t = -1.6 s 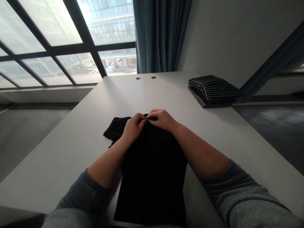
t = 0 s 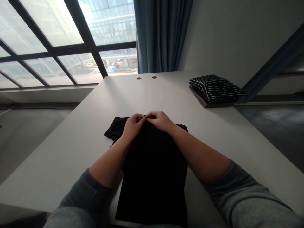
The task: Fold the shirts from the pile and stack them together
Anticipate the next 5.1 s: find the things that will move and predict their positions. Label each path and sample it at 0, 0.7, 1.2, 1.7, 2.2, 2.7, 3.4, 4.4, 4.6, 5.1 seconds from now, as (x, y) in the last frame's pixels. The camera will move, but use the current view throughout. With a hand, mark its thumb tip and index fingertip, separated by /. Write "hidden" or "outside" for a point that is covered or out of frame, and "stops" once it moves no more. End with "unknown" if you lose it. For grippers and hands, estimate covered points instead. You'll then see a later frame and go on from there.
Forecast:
black polo shirt: (152, 167) (153, 166) (153, 166) (152, 166) (153, 167) (153, 167) (153, 166) (153, 161) (152, 161) (158, 159)
left hand: (145, 119)/(145, 120) (144, 118)/(144, 119) (144, 118)/(144, 118) (144, 118)/(143, 117) (145, 120)/(143, 117) (145, 120)/(144, 116) (139, 116)/(141, 118) (132, 114)/(130, 113) (129, 110)/(124, 109) (103, 62)/(98, 57)
right hand: (147, 119)/(144, 119) (147, 119)/(146, 118) (148, 119)/(146, 117) (148, 118)/(146, 118) (147, 119)/(149, 118) (149, 118)/(150, 117) (156, 116)/(152, 115) (162, 113)/(160, 112) (165, 106)/(164, 103) (213, 9)/(213, 7)

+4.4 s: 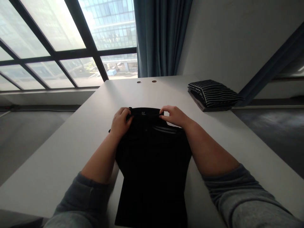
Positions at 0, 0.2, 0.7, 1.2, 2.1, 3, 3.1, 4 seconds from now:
black polo shirt: (152, 165) (152, 164) (158, 161) (156, 147) (154, 154) (154, 146) (155, 146) (155, 149)
left hand: (132, 117)/(130, 116) (129, 114)/(125, 113) (107, 70)/(102, 66) (132, 89)/(131, 84) (134, 118)/(133, 113) (140, 102)/(138, 98) (140, 100)/(138, 95) (119, 119)/(116, 115)
right hand: (161, 117)/(160, 116) (164, 110)/(163, 107) (206, 29)/(206, 26) (168, 88)/(169, 82) (187, 111)/(191, 105) (154, 100)/(155, 97) (155, 99)/(156, 96) (181, 117)/(183, 111)

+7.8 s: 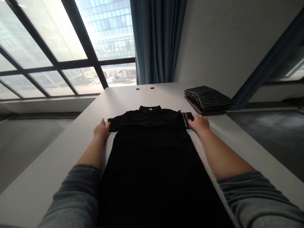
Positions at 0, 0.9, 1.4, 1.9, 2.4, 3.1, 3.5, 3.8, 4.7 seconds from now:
black polo shirt: (156, 160) (148, 155) (147, 155) (147, 154) (146, 153) (146, 153) (146, 155) (146, 156) (156, 158)
left hand: (110, 122)/(103, 119) (114, 122)/(108, 120) (116, 118)/(111, 110) (119, 119)/(120, 120) (132, 126)/(135, 126) (132, 126)/(128, 120) (134, 139)/(128, 130) (130, 144)/(128, 134) (128, 163)/(134, 150)
right hand: (190, 119)/(193, 116) (144, 113)/(145, 109) (147, 110)/(147, 108) (148, 110)/(147, 111) (148, 109)/(147, 110) (143, 110)/(142, 111) (127, 119)/(126, 114) (129, 116)/(129, 111) (189, 114)/(189, 111)

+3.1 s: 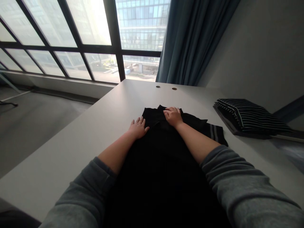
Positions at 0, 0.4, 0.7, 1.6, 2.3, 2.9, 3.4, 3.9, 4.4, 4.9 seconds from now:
black polo shirt: (159, 160) (160, 163) (160, 164) (172, 169) (169, 173) (173, 186) (168, 192) (167, 174) stops
left hand: (149, 127)/(145, 119) (150, 142)/(145, 130) (146, 147)/(144, 135) (142, 169)/(151, 155) (142, 169)/(150, 155) (131, 197)/(140, 180) (103, 219)/(100, 220) (100, 208)/(100, 207) (104, 217)/(104, 217) (105, 225)/(109, 221)
right hand: (164, 112)/(162, 112) (144, 118)/(143, 112) (147, 115)/(147, 109) (218, 128)/(218, 125) (183, 137)/(179, 128) (207, 197)/(196, 178) (158, 127)/(158, 122) (148, 114)/(151, 110) (145, 114)/(148, 109) (150, 111)/(151, 111)

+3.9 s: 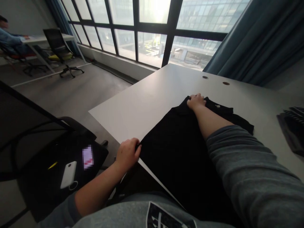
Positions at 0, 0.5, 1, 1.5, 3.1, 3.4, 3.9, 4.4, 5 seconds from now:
black polo shirt: (190, 152) (189, 154) (191, 153) (203, 160) (200, 156) (202, 153) (193, 153) (195, 153) (190, 157)
left hand: (139, 145)/(139, 145) (141, 150)/(141, 151) (145, 152)/(147, 151) (167, 179)/(173, 181) outside outside (193, 198)/(192, 197) (165, 194)/(182, 194) (152, 177)/(164, 182)
right hand: (186, 100)/(189, 98) (182, 100)/(187, 96) (190, 98)/(190, 99) (207, 100)/(208, 100) (247, 125)/(247, 123) (248, 119)/(250, 115) (226, 109)/(226, 107) (219, 115)/(218, 111) outside/(199, 199)

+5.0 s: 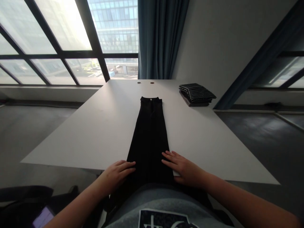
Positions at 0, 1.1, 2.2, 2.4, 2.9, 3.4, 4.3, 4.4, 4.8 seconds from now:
black polo shirt: (150, 141) (152, 127) (152, 131) (151, 133) (152, 135) (152, 131) (152, 134) stops
left hand: (125, 174)/(135, 170) (136, 128)/(136, 127) (138, 112)/(138, 112) (141, 107)/(140, 106) unknown
right hand: (175, 177)/(161, 162) (168, 128)/(167, 129) (164, 112)/(164, 112) (160, 107)/(161, 106) (158, 101)/(159, 99) (158, 100)/(158, 96) (167, 117)/(161, 119) (167, 118)/(161, 120) (157, 118)/(156, 111)

